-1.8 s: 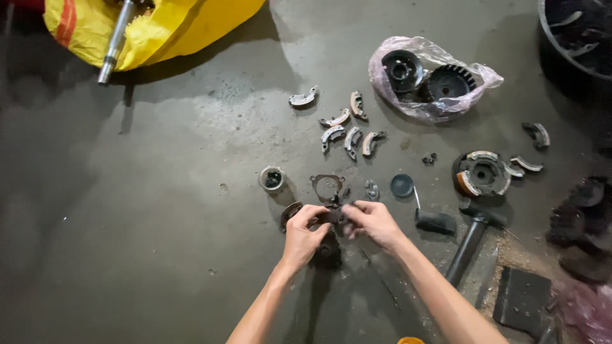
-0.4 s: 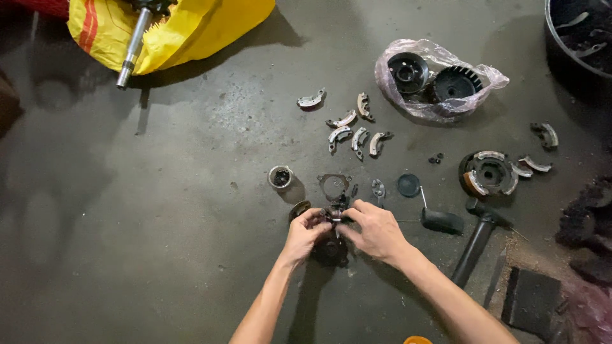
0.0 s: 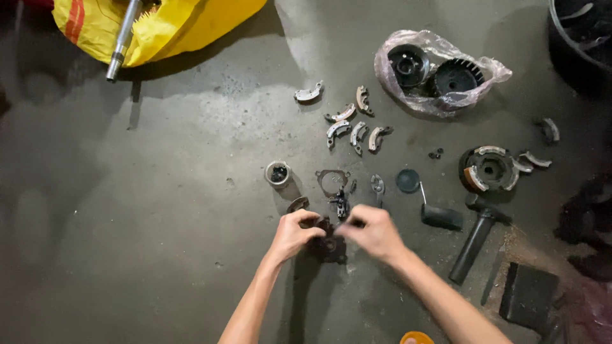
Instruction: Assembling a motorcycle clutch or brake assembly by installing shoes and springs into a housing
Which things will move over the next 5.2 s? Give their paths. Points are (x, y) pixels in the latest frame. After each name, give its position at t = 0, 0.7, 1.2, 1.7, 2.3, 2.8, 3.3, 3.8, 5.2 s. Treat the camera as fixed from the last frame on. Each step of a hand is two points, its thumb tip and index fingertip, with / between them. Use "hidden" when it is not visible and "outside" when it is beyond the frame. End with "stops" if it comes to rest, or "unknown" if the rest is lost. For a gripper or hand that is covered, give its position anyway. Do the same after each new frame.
thin metal rod: hidden hidden hidden (369, 221) (376, 219) hidden hidden hidden (402, 224)
dark worn clutch shoe: (297, 204) (297, 204) (297, 204) (297, 204) (297, 204) (297, 204) (297, 204) (301, 208) (329, 218)
dark worn clutch shoe: (340, 204) (345, 202) (338, 224) (328, 204) (333, 211) (334, 223) (312, 221) stops
left hand: (323, 235)/(320, 219) (317, 206)/(321, 198) (323, 206)/(332, 220) (334, 216)/(326, 196) (331, 217)/(330, 198) (340, 233)/(339, 211) (292, 233)/(295, 221) (302, 212)/(297, 201) (321, 221)/(327, 207)
right hand: (340, 232)/(353, 227) (341, 215)/(358, 216) (355, 226)/(349, 215) (359, 230)/(366, 225) (353, 216)/(348, 212) (340, 237)/(356, 228) (377, 207)/(377, 208) (375, 219)/(372, 209) (345, 221)/(342, 214)

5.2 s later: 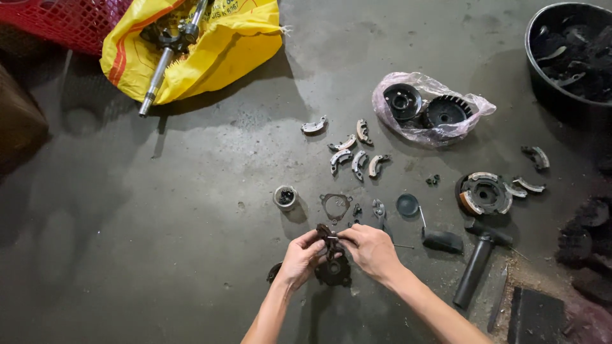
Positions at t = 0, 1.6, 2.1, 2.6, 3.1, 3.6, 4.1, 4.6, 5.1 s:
dark round clutch backing plate: (334, 269) (334, 269) (334, 269) (334, 269) (334, 269) (334, 269) (334, 269) (329, 265) (327, 257)
thin metal rod: (397, 246) (393, 268) stops
dark worn clutch shoe: (327, 238) (419, 234) outside outside outside outside outside hidden hidden
dark worn clutch shoe: (274, 273) hidden hidden hidden (535, 218) outside outside hidden hidden
right hand: (343, 242)/(340, 236) (424, 243)/(430, 233) outside (451, 263)/(439, 228) (511, 228)/(501, 219) outside (555, 197)/(570, 176) (341, 237)/(349, 238) (373, 203)/(380, 202)

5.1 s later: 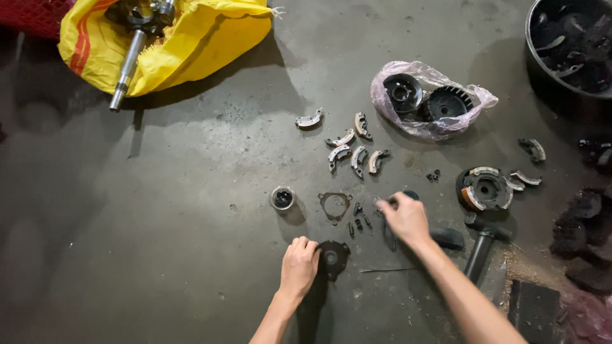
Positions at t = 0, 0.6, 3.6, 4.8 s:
silver curved clutch shoe: (534, 148) (534, 148) hidden (283, 248)
left hand: (318, 251)/(317, 248) (316, 250)/(315, 236) (287, 306)/(286, 288) (280, 256)/(273, 241)
right hand: (381, 204)/(387, 203) (365, 148)/(370, 141) (511, 192)/(516, 179) (356, 256)/(354, 245)

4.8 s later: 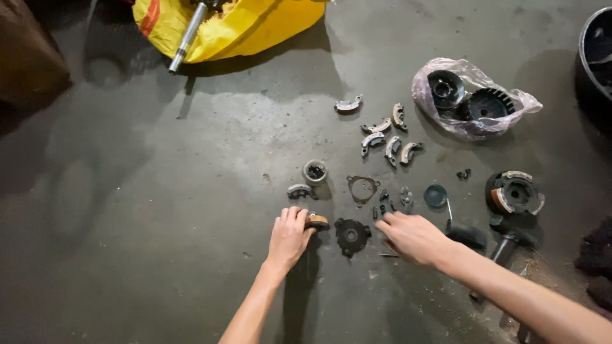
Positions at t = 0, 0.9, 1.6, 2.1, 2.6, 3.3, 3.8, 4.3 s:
dark round clutch backing plate: (351, 235) (351, 235) (351, 235) (357, 232) (364, 228) (365, 213) stops
silver curved clutch shoe: (317, 222) (396, 226) (385, 239) (408, 246) (411, 236) (380, 245) (372, 244) (372, 244)
silver curved clutch shoe: hidden (311, 214) (311, 214) (311, 214) (311, 214) (317, 211) (360, 238) (382, 237)
left hand: (310, 230)/(306, 215) (346, 233)/(347, 235) (353, 253)/(354, 255) (344, 248)/(345, 242) (350, 259)/(352, 243) (314, 223)/(309, 207) (340, 220)/(346, 248) (354, 245)/(355, 253)
right hand: (385, 240)/(385, 229) (383, 229)/(374, 219) (366, 255)/(362, 243) (392, 243)/(382, 235) (394, 235)/(392, 222) (372, 242)/(367, 232) (363, 232)/(355, 222) (366, 247)/(363, 234)

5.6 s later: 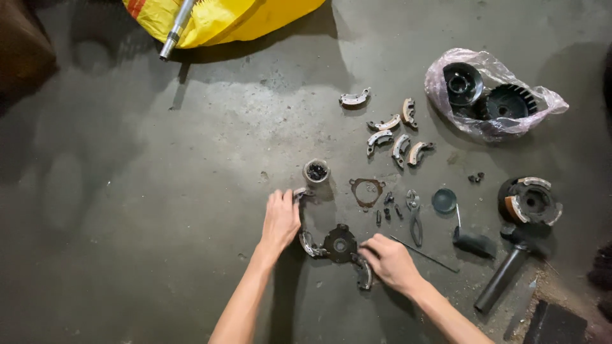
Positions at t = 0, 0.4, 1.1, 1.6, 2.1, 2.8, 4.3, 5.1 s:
dark round clutch backing plate: (339, 245) (339, 245) (346, 249) (349, 235) (344, 225) stops
small jar of black parts: (317, 172) (317, 172) (317, 172) (317, 172) (317, 172) (317, 172) (303, 233) (295, 242)
silver curved clutch shoe: (300, 194) (343, 234) (358, 238) (367, 237) (375, 236) stops
left hand: (294, 205)/(293, 197) (333, 237)/(341, 232) (320, 255)/(321, 245) (326, 227)/(326, 219) (325, 255)/(328, 238) (338, 251)/(341, 242) (298, 247)/(310, 221) (291, 255)/(304, 229)
right hand: (362, 252)/(363, 249) (354, 227)/(352, 215) (349, 235)/(350, 231) (361, 233)/(362, 226) (394, 207)/(394, 200) (399, 201)/(402, 190) (324, 223)/(313, 226) (321, 230)/(308, 231)

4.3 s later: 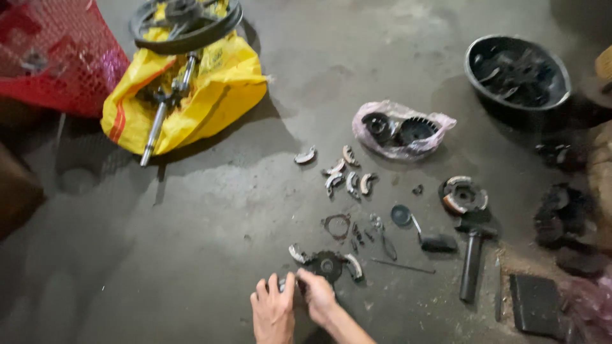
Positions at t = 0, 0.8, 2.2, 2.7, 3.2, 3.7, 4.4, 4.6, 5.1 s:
small jar of black parts: (284, 285) (277, 292) (279, 299) (275, 299) (253, 256) stops
left hand: (284, 301)/(288, 272) (277, 308)/(282, 278) (303, 303)/(276, 278) (298, 304)/(271, 281) (276, 263)/(241, 247) (295, 272)/(309, 265) (298, 278)/(306, 265) (304, 284)/(304, 277) (294, 289)/(301, 272)
right hand: (303, 272)/(294, 278) (301, 278)/(289, 283) (295, 272)/(286, 275) (309, 263)/(304, 261) (348, 257)/(350, 252) (315, 270)/(307, 267) (318, 277)/(314, 267) (328, 257)/(325, 249) (324, 254)/(323, 250)

